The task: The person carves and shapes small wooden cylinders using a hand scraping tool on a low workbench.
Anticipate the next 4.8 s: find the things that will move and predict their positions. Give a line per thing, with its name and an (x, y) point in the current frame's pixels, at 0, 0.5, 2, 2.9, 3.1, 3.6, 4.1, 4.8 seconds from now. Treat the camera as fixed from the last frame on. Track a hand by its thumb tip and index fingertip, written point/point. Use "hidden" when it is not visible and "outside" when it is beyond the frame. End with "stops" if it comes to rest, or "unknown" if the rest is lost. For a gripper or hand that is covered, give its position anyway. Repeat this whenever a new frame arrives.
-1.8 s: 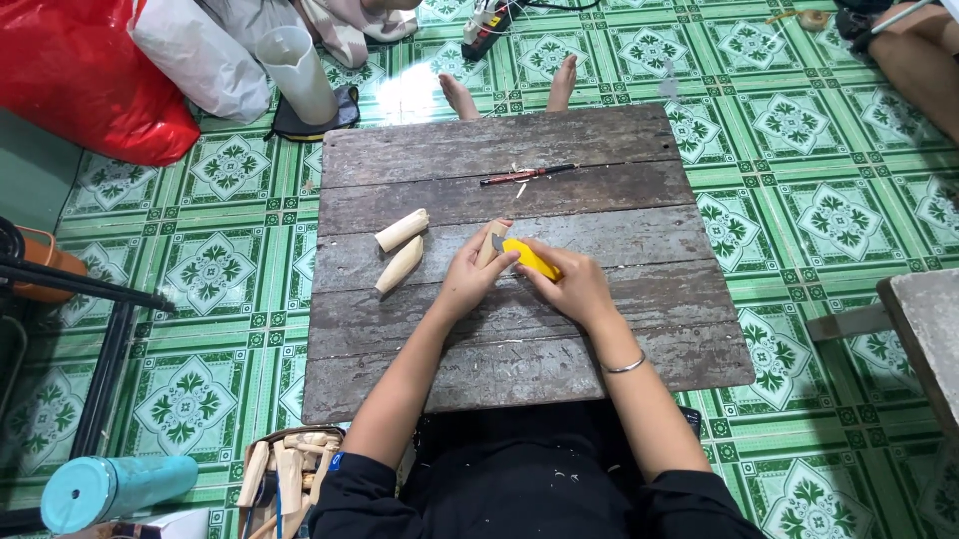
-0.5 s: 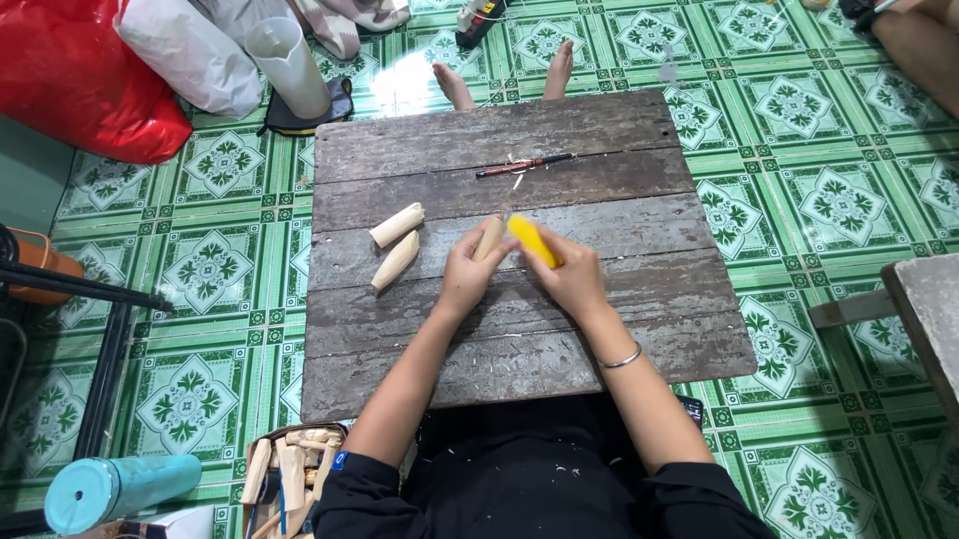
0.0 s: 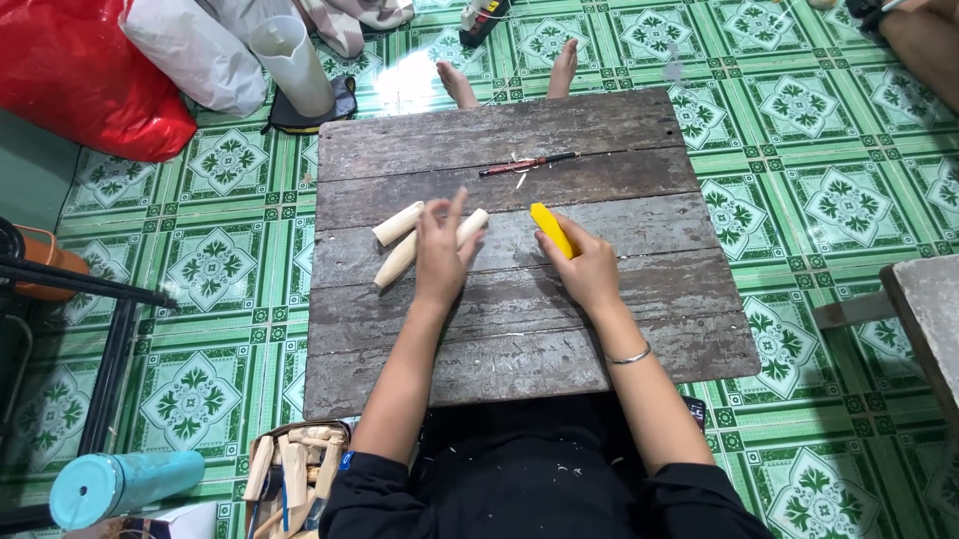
yellow utility knife: (553, 232) (552, 233) (546, 250) stops
tapered wooden piece: (396, 260) (395, 250) (501, 246) stops
left hand: (482, 230)/(466, 189) (403, 265)/(387, 257) (529, 247)/(525, 225) (528, 244)/(522, 227) (529, 239)/(519, 225) (531, 244)/(525, 217) (533, 241)/(524, 220) (532, 244)/(524, 225)
right hand: (540, 238)/(553, 216) (540, 241)/(549, 219) (541, 254)/(547, 246) (542, 252)/(548, 242) stops

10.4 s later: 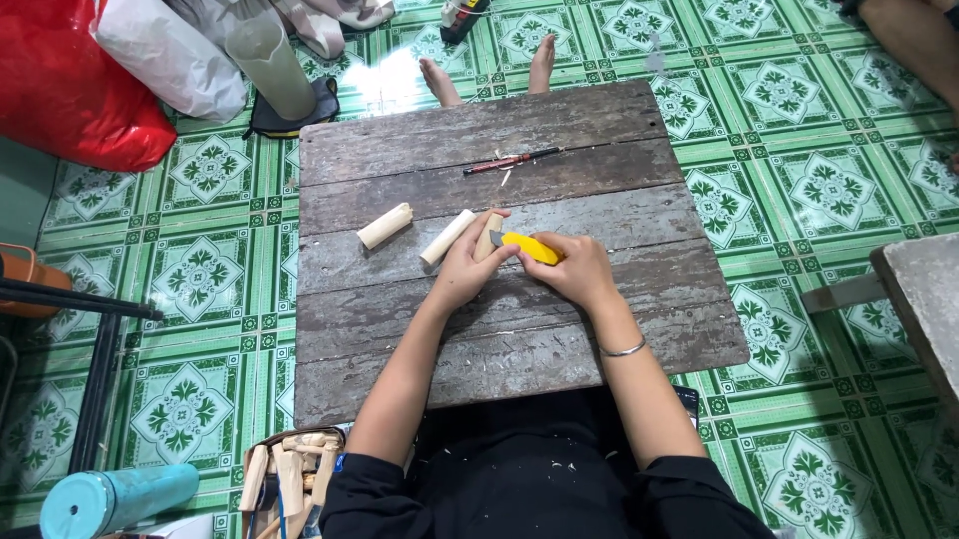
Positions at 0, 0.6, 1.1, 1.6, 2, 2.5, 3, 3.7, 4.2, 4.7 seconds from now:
left hand: (519, 247)/(508, 210) (518, 244)/(509, 218) (516, 239)/(506, 217) (516, 243)/(508, 202) (515, 249)/(511, 218) (516, 245)/(510, 221) (517, 246)/(505, 234) (516, 251)/(506, 234) (515, 238)/(504, 241) (516, 251)/(506, 230)

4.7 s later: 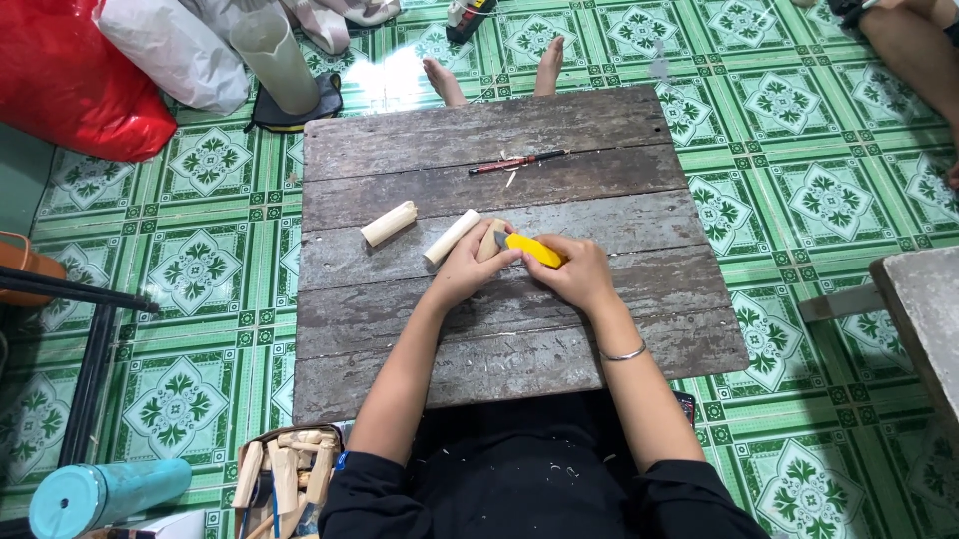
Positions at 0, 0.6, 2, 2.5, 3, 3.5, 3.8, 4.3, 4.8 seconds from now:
left hand: (520, 252)/(511, 230) (517, 254)/(506, 238) (513, 238)/(505, 238) (520, 249)/(509, 231) (521, 245)/(508, 227) (520, 241)/(510, 231) (516, 230)/(501, 231) stops
right hand: (528, 257)/(534, 243) (528, 260)/(536, 245) (532, 244)/(539, 231) (526, 258)/(534, 243) (526, 256)/(534, 240) (525, 251)/(533, 237) (653, 248)/(673, 220) (652, 421)/(705, 419) (649, 411)/(696, 411)

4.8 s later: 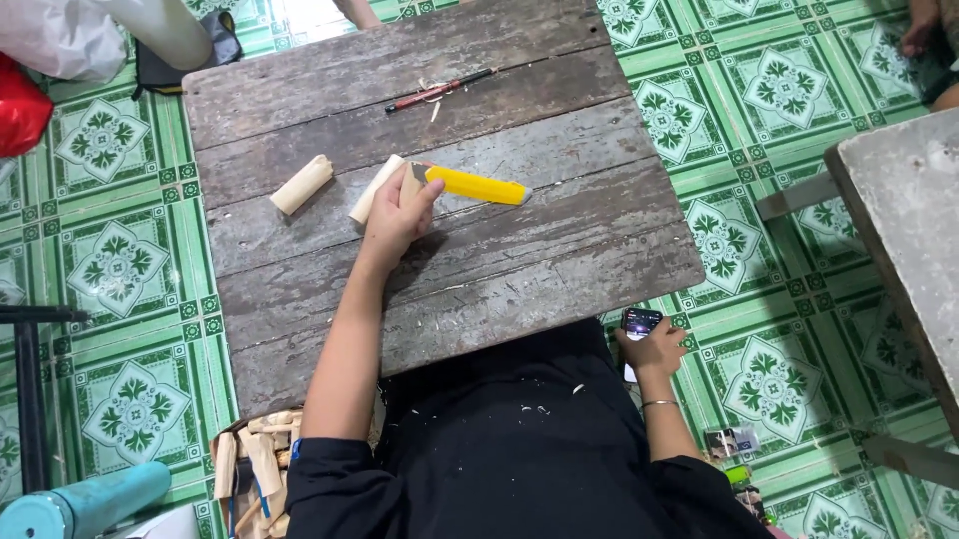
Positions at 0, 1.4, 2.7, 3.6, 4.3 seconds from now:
left hand: (439, 178)/(437, 168) (448, 202)/(428, 159) (445, 195)/(427, 172) (447, 205)/(410, 158) (449, 204)/(428, 172)
right hand: (619, 330)/(663, 322) (470, 166)/(488, 202) stops

